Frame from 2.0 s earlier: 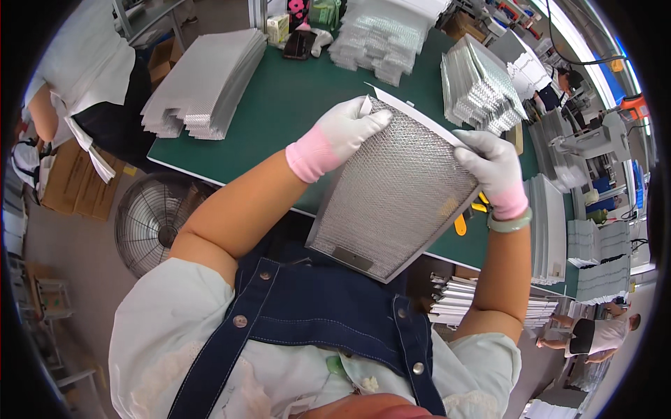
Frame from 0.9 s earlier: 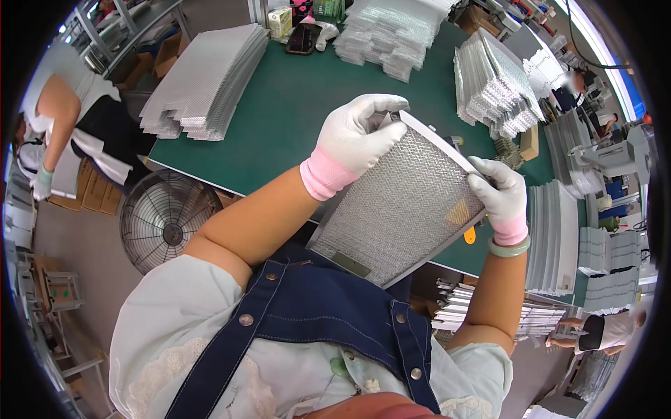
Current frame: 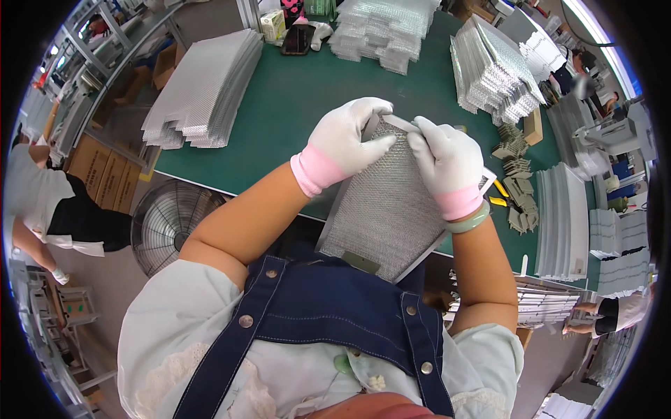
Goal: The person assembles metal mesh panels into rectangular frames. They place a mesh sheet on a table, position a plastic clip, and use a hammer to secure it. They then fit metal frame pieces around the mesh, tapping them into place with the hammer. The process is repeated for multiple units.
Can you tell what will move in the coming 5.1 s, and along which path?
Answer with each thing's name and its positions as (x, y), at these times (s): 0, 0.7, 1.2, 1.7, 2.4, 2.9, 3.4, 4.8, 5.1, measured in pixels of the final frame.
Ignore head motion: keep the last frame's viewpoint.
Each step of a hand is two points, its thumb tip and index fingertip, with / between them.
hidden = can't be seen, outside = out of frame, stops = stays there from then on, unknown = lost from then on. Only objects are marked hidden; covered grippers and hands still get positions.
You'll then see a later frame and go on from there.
framed metal mesh filter panel: (390, 201) (397, 190) (376, 191) (375, 191) (368, 198) (373, 194) (371, 79) (376, 93) (377, 96)
yellow plastic scraper: (473, 215) (473, 215) (472, 204) (470, 204) (355, 116) (450, 169) (458, 199) stops
black-handled hammer: hidden hidden (468, 160) (468, 160) (468, 160) (468, 160) hidden (511, 153) (488, 174)
left hand: (387, 140)/(384, 101) (366, 101)/(373, 87) (350, 116)/(342, 101) (350, 123)/(343, 104) (350, 128)/(343, 103) (343, 119)/(331, 102) (448, 189)/(462, 184) (437, 185)/(428, 155) (432, 184)/(427, 155)
right hand: (412, 135)/(419, 123) (488, 159)/(497, 144) (469, 224)/(482, 216) (463, 214)/(471, 209) (361, 130)/(366, 120) (442, 189)/(455, 173) (463, 157)/(470, 159) (521, 182)/(509, 152) (516, 178)/(506, 149)

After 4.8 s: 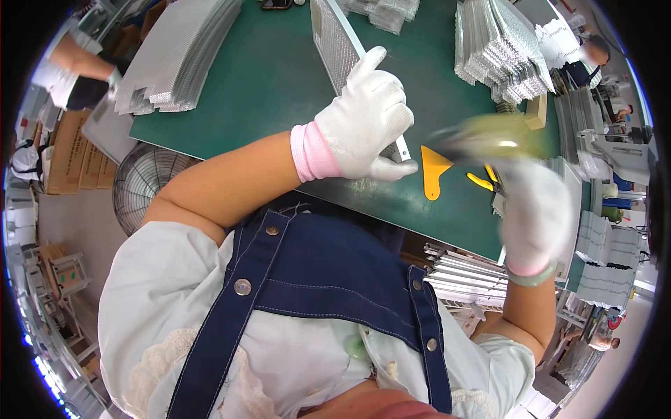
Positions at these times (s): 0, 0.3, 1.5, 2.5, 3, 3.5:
framed metal mesh filter panel: (344, 58) (344, 60) (340, 74) (397, 75) stops
black-handled hammer: (498, 147) (467, 165) (455, 194) stops
gray pneumatic rivet gun: (625, 159) (625, 159) (624, 158) (620, 172) (615, 183) (607, 121)
left hand: (406, 165)/(398, 132) (401, 163)/(397, 132) (332, 160)/(328, 138) (456, 176)/(450, 144) (465, 174)/(453, 147) (468, 175)/(454, 149)
right hand: (505, 182)/(496, 146) (500, 174)/(493, 142) (642, 161)/(640, 150) unknown

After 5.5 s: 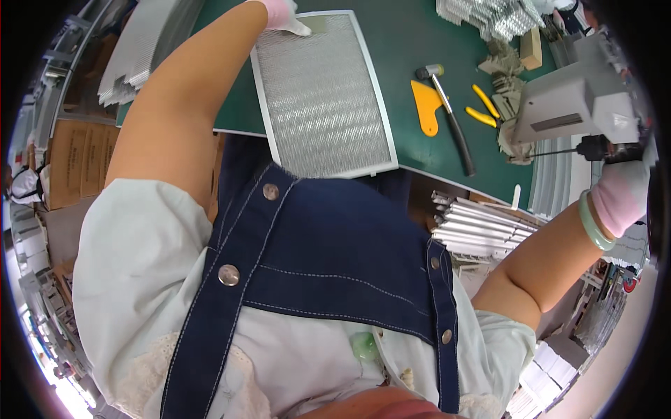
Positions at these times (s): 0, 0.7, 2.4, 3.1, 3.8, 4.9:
framed metal mesh filter panel: (320, 96) (405, 194) (426, 155) (421, 159) outside (290, 22)
black-handled hammer: (449, 113) (449, 113) (449, 113) (449, 113) (449, 113) outside
left hand: (311, 30)/(290, 12) (346, 185)/(352, 173) (425, 126)/(436, 103) (434, 128)/(422, 106) (115, 78)/(130, 54) (228, 83)/(232, 68)

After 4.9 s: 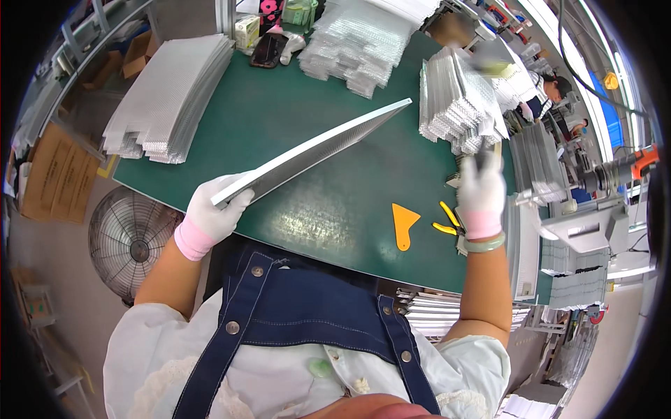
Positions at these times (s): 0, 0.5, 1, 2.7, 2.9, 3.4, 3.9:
framed metal mesh filter panel: (315, 153) (323, 178) (321, 178) (526, 256) (526, 256) (526, 256) (524, 246)
black-handled hammer: (484, 131) (413, 196) (417, 199) stops
left hand: (249, 195)/(252, 179) (334, 268)/(351, 227) (268, 211)/(268, 208) (112, 115)/(100, 107) (129, 139)/(116, 126) (113, 133)/(111, 118) (112, 120)/(95, 117)
right hand: (461, 165)/(473, 163) (419, 215)/(429, 204) (364, 246)/(367, 234) (371, 258)/(372, 247) (365, 252)/(367, 242) (455, 240)/(463, 232) (525, 291)/(518, 303)

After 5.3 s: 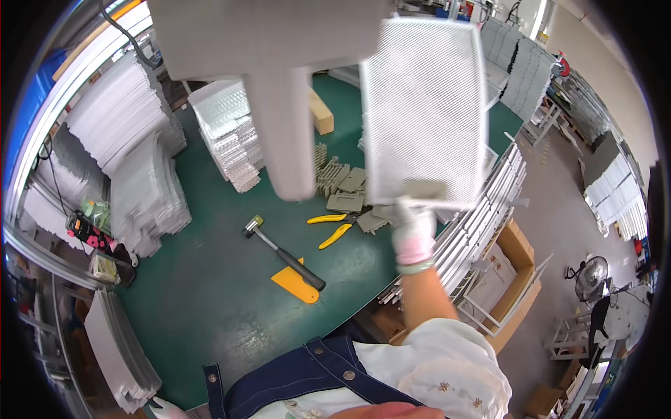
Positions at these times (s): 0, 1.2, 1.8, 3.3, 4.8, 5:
framed metal mesh filter panel: (425, 113) (440, 131) (447, 122) (431, 128) stops
notched silver mesh sheet: (111, 351) (111, 351) (111, 351) (111, 351) (119, 348) (94, 356)
left hand: (150, 392)/(147, 397) (157, 392)/(153, 399) (164, 395)/(157, 399) (134, 390)/(119, 381) (123, 394)/(118, 393) (102, 403)/(105, 401)
right hand: (407, 195)/(410, 193) (420, 109)/(419, 107) (426, 123)/(427, 121) (289, 312)/(283, 294) (294, 302)/(285, 286) (293, 305)/(284, 290)

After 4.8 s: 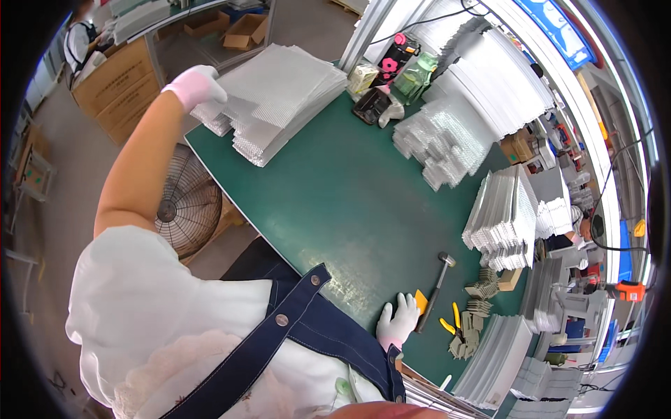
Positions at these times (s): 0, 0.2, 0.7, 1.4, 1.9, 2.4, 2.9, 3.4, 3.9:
notched silver mesh sheet: (270, 89) (255, 50) (374, 242) (369, 251) stops
thin see-through mesh sheet: (449, 134) (449, 134) (449, 134) (445, 141) (455, 136) (538, 146) (382, 263) (368, 257) (371, 254)
left hand: (217, 96)/(212, 85) (198, 59)/(197, 62) (337, 283)/(330, 256) (439, 117)/(426, 113) (452, 109)/(439, 97) (450, 71)/(454, 87) (364, 252)/(366, 222) (356, 242)/(351, 214) (354, 243)/(349, 216)
right hand: (388, 306)/(402, 297) (386, 306)/(399, 297) (373, 292)/(384, 275) (477, 152)/(491, 162) (482, 152)/(493, 156) (526, 177)/(534, 171) (388, 302)/(412, 301) (377, 293)/(400, 294) (379, 295)/(399, 295)

